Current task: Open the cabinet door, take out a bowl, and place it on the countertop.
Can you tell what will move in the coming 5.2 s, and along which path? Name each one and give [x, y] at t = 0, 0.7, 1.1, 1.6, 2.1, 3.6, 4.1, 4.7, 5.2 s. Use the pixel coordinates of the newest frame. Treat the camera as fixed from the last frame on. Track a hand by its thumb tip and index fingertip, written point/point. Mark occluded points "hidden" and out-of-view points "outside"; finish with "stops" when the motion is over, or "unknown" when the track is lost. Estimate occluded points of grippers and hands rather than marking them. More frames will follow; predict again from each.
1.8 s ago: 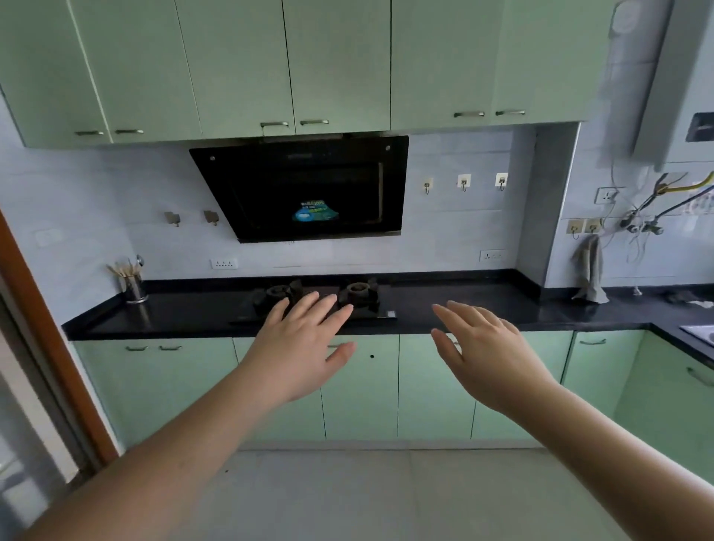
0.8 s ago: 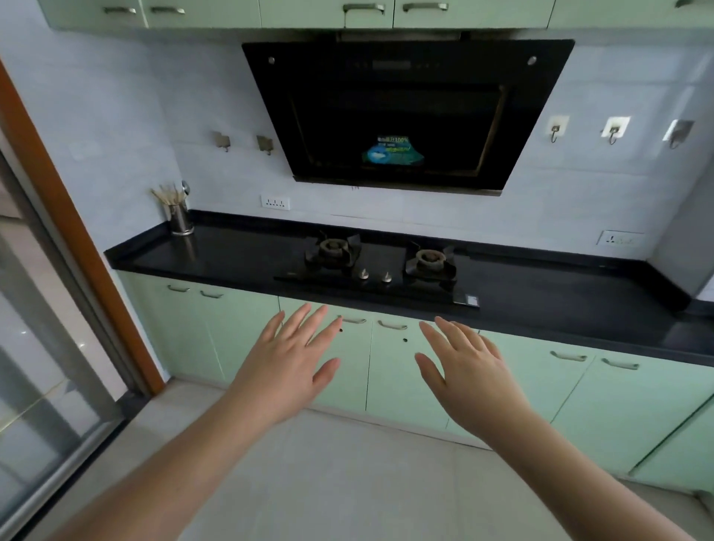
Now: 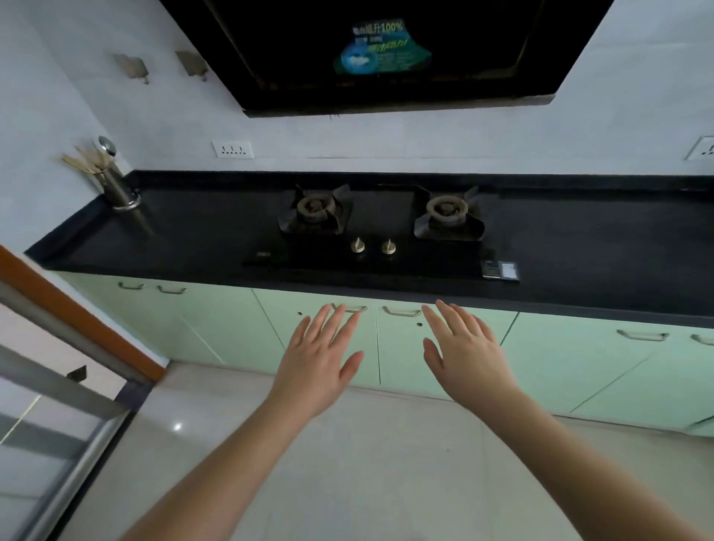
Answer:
light green cabinet door: [320, 340] [320, 340] [320, 340] [312, 343] [311, 349] [285, 360] [260, 367] [242, 362] [240, 351]
light green cabinet door: [435, 355] [435, 355] [435, 355] [441, 354] [455, 360] [512, 396] [506, 401] stops
left hand: [360, 352]/[352, 321] [336, 319]/[338, 308] [359, 321]/[356, 306] [367, 328]/[357, 314] [350, 347]/[340, 350] [295, 406]/[291, 393] [233, 425]/[234, 408] [215, 411]/[220, 394] [289, 357]/[289, 333]
right hand: [426, 339]/[428, 307] [372, 321]/[378, 302] [376, 321]/[385, 306] [389, 328]/[393, 314] [378, 353]/[399, 357] [447, 440]/[459, 412] [321, 415]/[334, 380] [286, 400]/[300, 367] [324, 346]/[339, 324]

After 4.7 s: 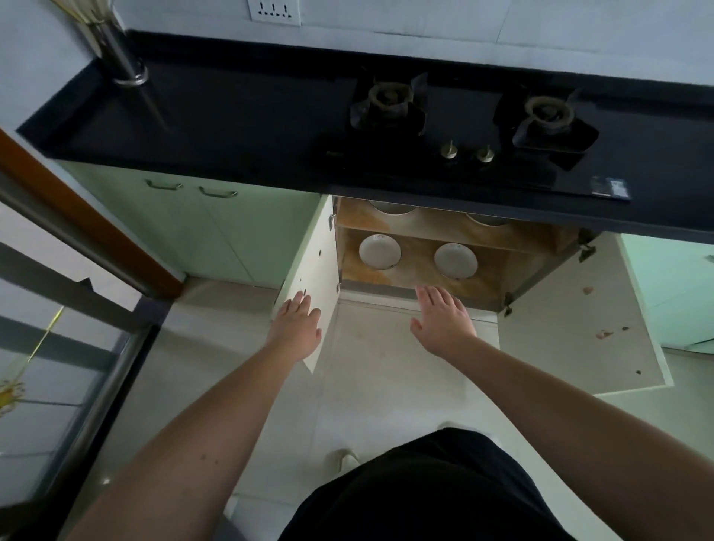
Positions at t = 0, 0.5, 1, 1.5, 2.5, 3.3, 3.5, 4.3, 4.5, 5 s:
light green cabinet door: [312, 277] [309, 259] stops
white shallow bowl with 'Life' print: [393, 207] [393, 207] [393, 207] [393, 207] [393, 207] [396, 204] [395, 208] [396, 225] [396, 231] [395, 252]
left hand: [320, 325]/[316, 307] [390, 271]/[385, 246] [387, 253]/[383, 231] [391, 246]/[387, 226] [389, 238]/[386, 229] [368, 189]/[368, 188] [361, 192]/[363, 196] [359, 214]/[369, 217] [358, 222]/[369, 225] [349, 250]/[360, 253]
right hand: [412, 314]/[421, 281] [442, 259]/[450, 237] [424, 244]/[430, 227] [407, 241]/[412, 226] [405, 237]/[407, 230] [428, 197]/[421, 199] [430, 200]/[423, 202] [428, 216]/[419, 220] [431, 223]/[421, 228] [441, 252]/[428, 256]

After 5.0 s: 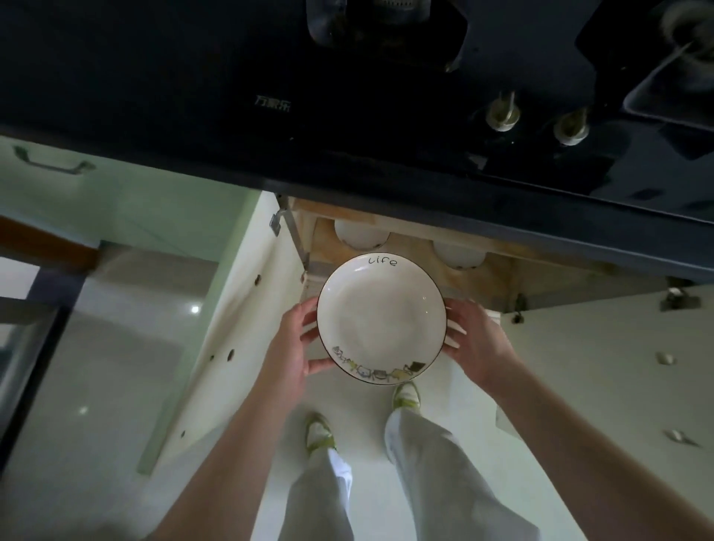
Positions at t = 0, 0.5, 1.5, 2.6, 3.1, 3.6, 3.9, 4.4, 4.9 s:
white shallow bowl with 'Life' print: [382, 318] [376, 491] outside outside outside outside outside outside outside
left hand: [299, 302]/[322, 294] [203, 456]/[271, 431] outside outside outside outside outside outside outside
right hand: [460, 301]/[437, 302] [549, 440]/[478, 434] outside outside outside outside outside outside outside

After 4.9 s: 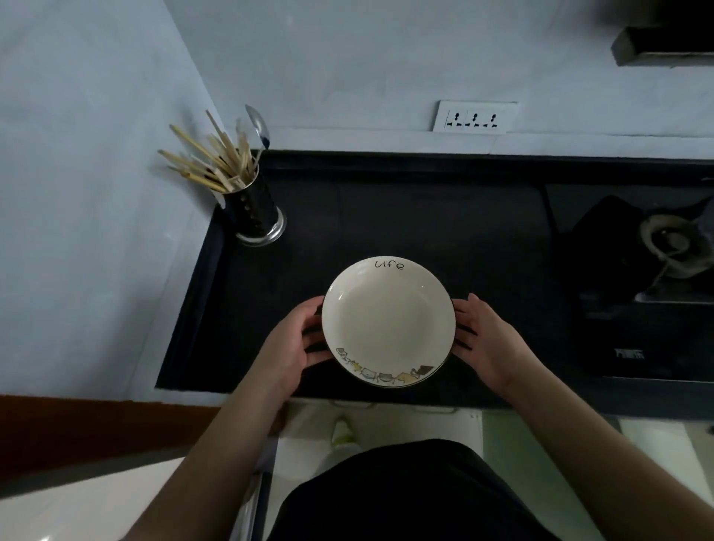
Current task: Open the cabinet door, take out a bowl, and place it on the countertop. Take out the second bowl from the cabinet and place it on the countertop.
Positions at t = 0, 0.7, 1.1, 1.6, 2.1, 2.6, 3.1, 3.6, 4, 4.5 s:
white shallow bowl with 'Life' print: [388, 321] [352, 263] [361, 240] [359, 211] [356, 197] stops
left hand: [321, 302]/[333, 299] [300, 248]/[306, 246] [310, 224]/[317, 223] [312, 198]/[319, 197] [301, 210]/[308, 215] [297, 207]/[313, 213] [310, 218]/[319, 220] [357, 262]/[354, 238] [430, 326]/[441, 286] outside
right hand: [464, 298]/[446, 303] [410, 246]/[400, 256] [414, 225]/[404, 235] [412, 194]/[405, 204] [413, 205]/[408, 215] [416, 203]/[400, 215] [416, 204]/[403, 217] [404, 275]/[418, 254] [474, 359]/[505, 332] outside

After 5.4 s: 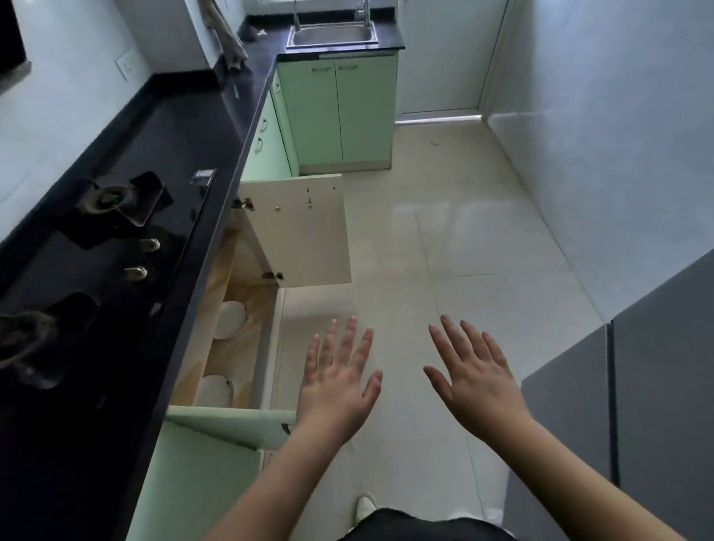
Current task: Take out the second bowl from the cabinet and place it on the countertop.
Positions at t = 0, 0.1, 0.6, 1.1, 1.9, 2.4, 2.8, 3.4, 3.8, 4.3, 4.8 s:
left hand: [378, 369]/[366, 324] [378, 353]/[367, 309] [408, 281]/[394, 248] [396, 238]/[375, 216] [277, 220]/[253, 211] [257, 209]/[233, 212] [263, 227]/[240, 237] [259, 256]/[239, 261] [245, 285]/[226, 289] [233, 299]/[216, 303] [232, 297]/[216, 301]
right hand: [429, 364]/[436, 319] [428, 346]/[438, 304] [447, 271]/[451, 240] [431, 219]/[422, 198] [299, 179]/[284, 168] [263, 175]/[246, 173] [258, 194]/[241, 193] [254, 234]/[241, 234] [243, 267]/[229, 265] [236, 280]/[224, 278] [235, 280]/[224, 277]

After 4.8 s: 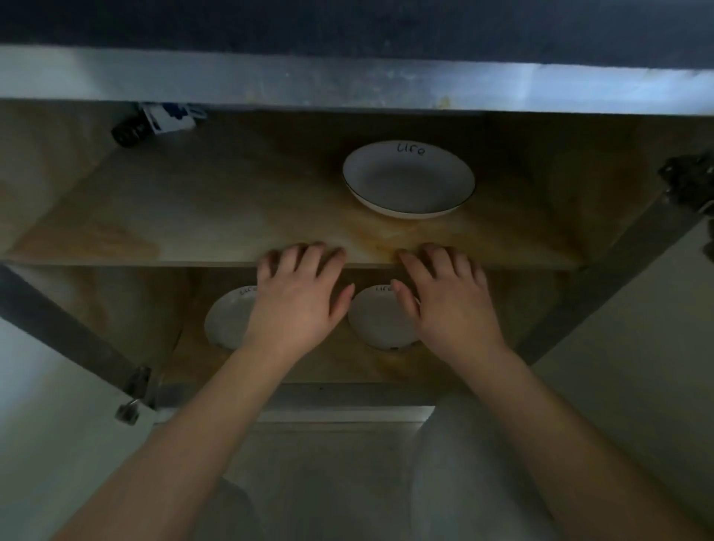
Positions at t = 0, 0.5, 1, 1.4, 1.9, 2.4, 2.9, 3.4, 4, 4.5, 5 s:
white shallow bowl with 'Life' print: [408, 178] [408, 178] [411, 186] [386, 208] [380, 216] [372, 243] [302, 264] [57, 282] hidden hidden hidden
left hand: [349, 284]/[336, 254] [355, 253]/[340, 230] [356, 223]/[365, 204] [324, 234]/[343, 243] [275, 184]/[295, 192] [271, 207]/[295, 223] [179, 242]/[211, 244] outside unknown
right hand: [400, 281]/[409, 255] [388, 242]/[401, 209] [399, 250]/[403, 216] [459, 219]/[471, 195] [452, 219]/[436, 217] [466, 223]/[445, 232] [421, 229]/[396, 235] [410, 244]/[356, 265] unknown

